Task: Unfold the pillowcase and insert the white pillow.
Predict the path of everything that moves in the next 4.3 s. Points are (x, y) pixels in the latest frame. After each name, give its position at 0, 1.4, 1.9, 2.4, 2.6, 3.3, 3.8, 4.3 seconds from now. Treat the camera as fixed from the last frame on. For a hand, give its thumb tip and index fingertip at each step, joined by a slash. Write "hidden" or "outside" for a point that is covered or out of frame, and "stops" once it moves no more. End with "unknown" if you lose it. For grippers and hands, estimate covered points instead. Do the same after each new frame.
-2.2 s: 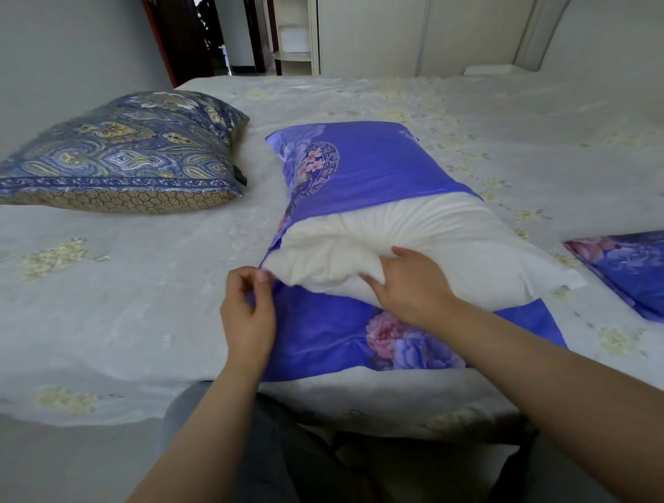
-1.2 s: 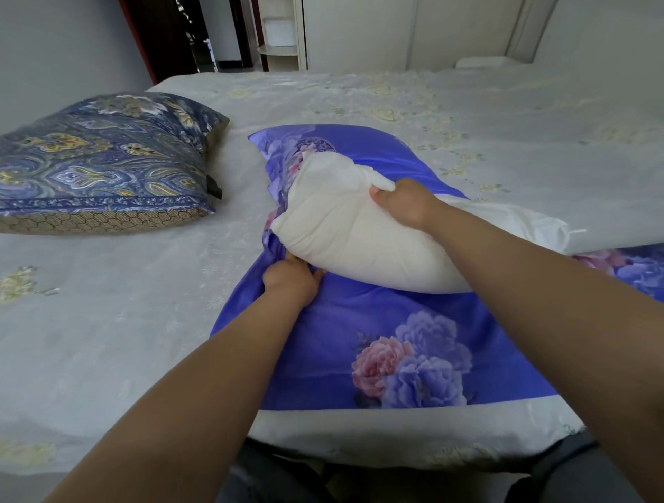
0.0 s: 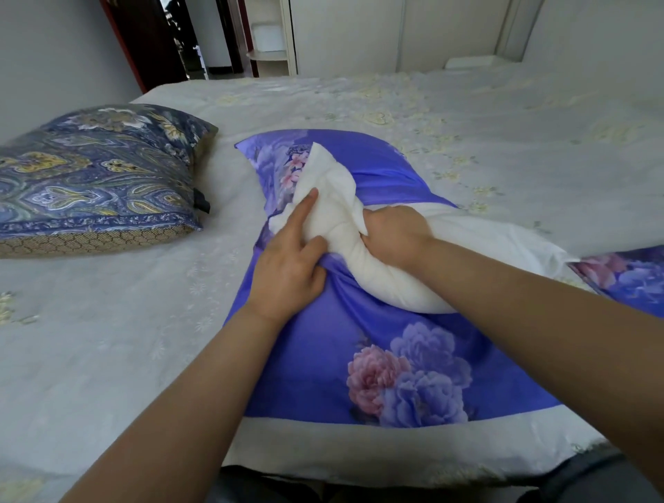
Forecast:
white pillow: (399, 254) (453, 222) (392, 227) (373, 213) (347, 201) (345, 195) (337, 208) (335, 216)
purple floral pillowcase: (358, 306) (378, 309) (364, 337) (352, 317) (339, 309) (350, 297) (351, 294) (343, 280)
left hand: (317, 260)/(315, 258) (349, 271)/(326, 277) (302, 315)/(281, 313) (383, 181)/(369, 112) (345, 162)/(315, 127) (360, 229)/(351, 223) (348, 275)/(330, 254) (307, 242)/(306, 237)
right hand: (356, 225)/(367, 221) (421, 292)/(442, 235) (433, 264)/(466, 238) (399, 247)/(405, 227) (389, 259)/(384, 227) (386, 215)/(384, 205) (418, 231)/(398, 207) (394, 245)/(379, 264)

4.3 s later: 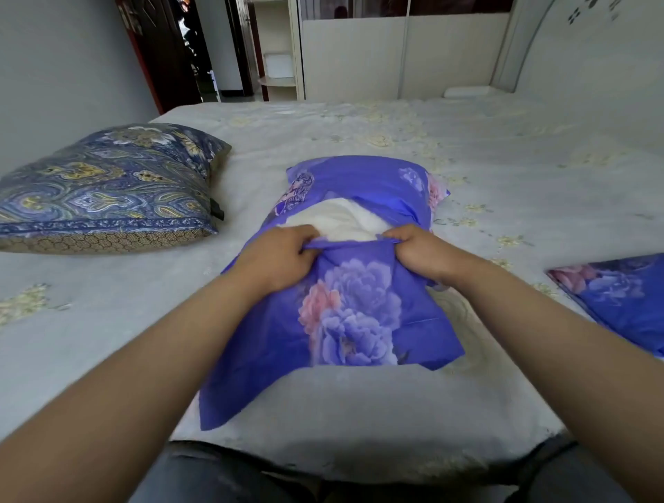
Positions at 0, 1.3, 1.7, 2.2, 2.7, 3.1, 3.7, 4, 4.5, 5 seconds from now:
purple floral pillowcase: (342, 275) (370, 271) (370, 281) (350, 260) (337, 263) (351, 261) (350, 259) (348, 256) (352, 262) (354, 263)
left hand: (313, 241)/(312, 238) (355, 257)/(304, 259) (299, 246)/(296, 265) (299, 216)/(284, 204) (399, 278)/(393, 273) (454, 315)/(425, 303) (408, 283)/(396, 306) (400, 263)/(391, 285) (427, 286)/(421, 300) (445, 321)/(423, 334)
right hand: (387, 246)/(374, 260) (417, 259)/(452, 272) (427, 272)/(426, 274) (413, 238)/(429, 228) (439, 348)/(462, 331) (473, 344)/(472, 352) (433, 317)/(435, 313) (409, 333)/(430, 312) (464, 362)/(486, 380) (472, 339)/(466, 338)

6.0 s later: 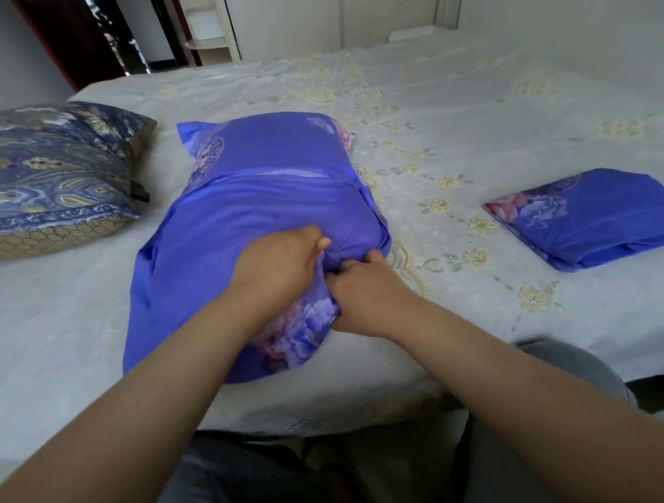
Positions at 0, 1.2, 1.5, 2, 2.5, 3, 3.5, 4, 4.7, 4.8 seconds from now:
purple floral pillowcase: (270, 218) (271, 222) (303, 223) (316, 218) (316, 214) (316, 215) (296, 204) (298, 209) (291, 216) (287, 220)
left hand: (322, 233)/(308, 250) (329, 241)/(323, 256) (280, 220)/(278, 231) (276, 266)/(277, 264) (300, 252)/(288, 281) (293, 228)/(291, 266) (305, 277)/(285, 268) (271, 270)/(260, 242) (269, 291)/(280, 269) (264, 294)/(278, 279)
right hand: (330, 310)/(330, 292) (334, 249)/(345, 272) (387, 201)/(414, 199) (304, 293)/(320, 276) (325, 235)/(336, 243) (313, 251)/(327, 256) (305, 215)/(316, 217) (307, 216)/(313, 237) (291, 206)/(303, 196) (278, 183)/(292, 183)

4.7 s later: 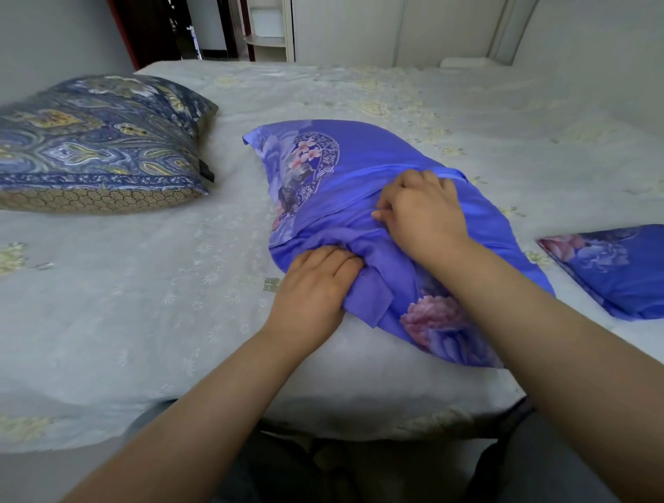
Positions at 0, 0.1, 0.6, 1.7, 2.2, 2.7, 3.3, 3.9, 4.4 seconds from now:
purple floral pillowcase: (373, 218) (372, 221) (363, 240) (357, 216) (357, 223) (360, 222) (353, 226) (344, 225) (346, 226)
left hand: (343, 285)/(354, 266) (339, 287)/(352, 275) (292, 341)/(299, 345) (326, 191)/(307, 194) (294, 174)/(291, 172) (324, 196)/(327, 193) (307, 174)/(299, 173) (297, 122)/(286, 134) (322, 190)/(317, 165)
right hand: (374, 208)/(383, 201) (371, 185)/(380, 187) (360, 188)/(385, 192) (416, 162)/(419, 159) (432, 195)/(423, 183) (429, 162)/(428, 152) (365, 180)/(371, 154) (310, 221)/(309, 182) (329, 217)/(333, 186)

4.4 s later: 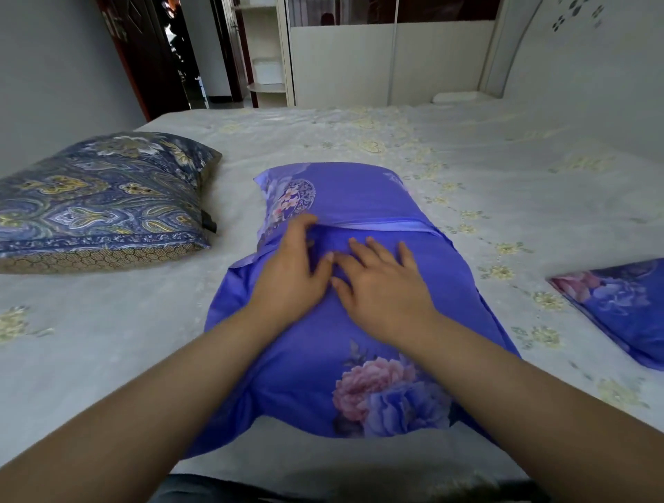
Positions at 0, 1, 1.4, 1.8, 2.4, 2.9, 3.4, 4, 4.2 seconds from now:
purple floral pillowcase: (348, 280) (361, 284) (364, 288) (364, 291) (367, 295) (372, 301) (368, 299) (381, 324) (381, 324)
left hand: (322, 248)/(315, 223) (265, 287)/(256, 289) (268, 261)/(273, 257) (233, 311)/(229, 319) (268, 329)/(275, 340) (226, 317)/(221, 337) (244, 355)/(236, 362) (422, 263)/(419, 235) (361, 299)/(338, 259)
right hand: (330, 277)/(333, 242) (451, 260)/(467, 265) (455, 231)/(455, 233) (470, 281)/(479, 279) (461, 298)/(456, 315) (513, 312)/(521, 326) (540, 282)/(546, 268) (386, 339)/(389, 294) (411, 336)/(434, 290)

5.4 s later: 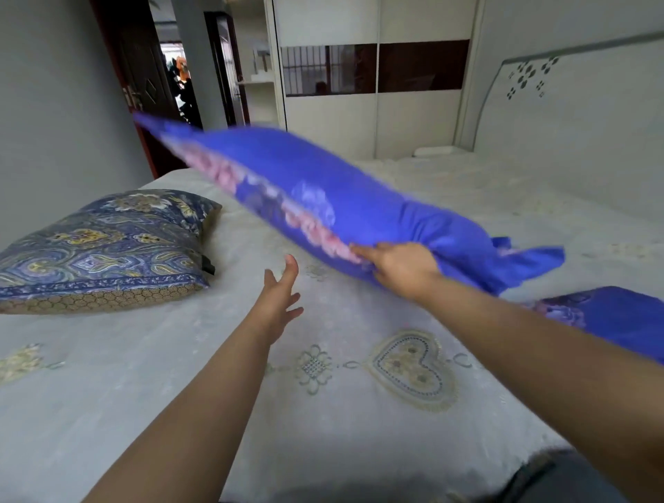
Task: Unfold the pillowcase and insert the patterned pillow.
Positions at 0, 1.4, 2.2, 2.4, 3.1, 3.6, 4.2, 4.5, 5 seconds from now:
purple floral pillowcase: (342, 202) (532, 226) stops
purple floral pillowcase: (607, 319) (636, 329) (386, 332) (361, 343) (362, 342) (334, 328) (328, 246) (327, 334) (309, 350)
left hand: (293, 255)/(271, 267) (461, 269)/(463, 269) (340, 320)/(344, 305) (323, 316)/(319, 295) (338, 316)/(349, 309) (286, 291)/(292, 293) (148, 215)/(144, 211) (201, 252)/(211, 266) (211, 333)/(195, 309)
right hand: (373, 260)/(351, 239) (509, 312)/(528, 300) (392, 306)/(398, 305) (393, 324)/(405, 325) (373, 328)/(368, 316) (393, 310)/(390, 307) (515, 161)/(511, 168) (463, 229)/(463, 230) (394, 343)/(396, 345)

